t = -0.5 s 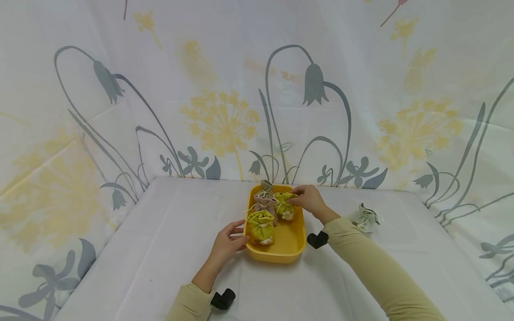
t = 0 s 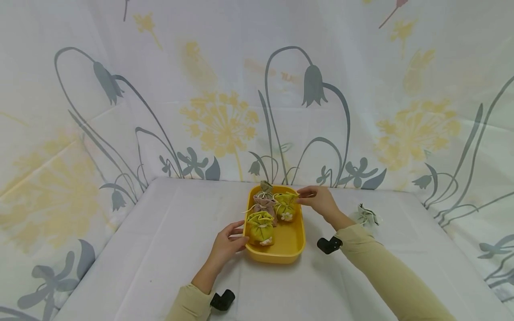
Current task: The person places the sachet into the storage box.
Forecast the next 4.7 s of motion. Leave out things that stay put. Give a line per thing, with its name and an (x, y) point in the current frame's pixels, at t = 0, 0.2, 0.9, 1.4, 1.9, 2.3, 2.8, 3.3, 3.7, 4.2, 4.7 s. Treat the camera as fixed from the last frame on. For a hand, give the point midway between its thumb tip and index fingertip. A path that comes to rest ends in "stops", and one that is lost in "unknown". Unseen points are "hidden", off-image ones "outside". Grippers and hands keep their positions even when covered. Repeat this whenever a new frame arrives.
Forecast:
pale mint drawstring sachet: (365, 218) (365, 218) (365, 218) (365, 218) (365, 218) (365, 218) (365, 218) (361, 219) (360, 218) (354, 221) (343, 220)
right hand: (299, 197) (303, 198) (321, 215) (341, 224) (360, 226) (373, 220) (373, 215) (369, 214) (369, 210) (363, 210) (355, 207)

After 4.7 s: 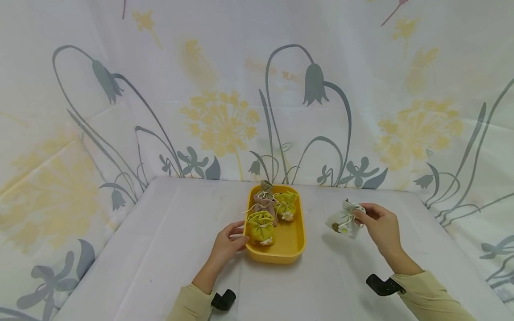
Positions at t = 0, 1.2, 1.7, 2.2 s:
pale mint drawstring sachet: (345, 220) (304, 215) (290, 216) hidden
right hand: (356, 207) (313, 204) (296, 204) unknown

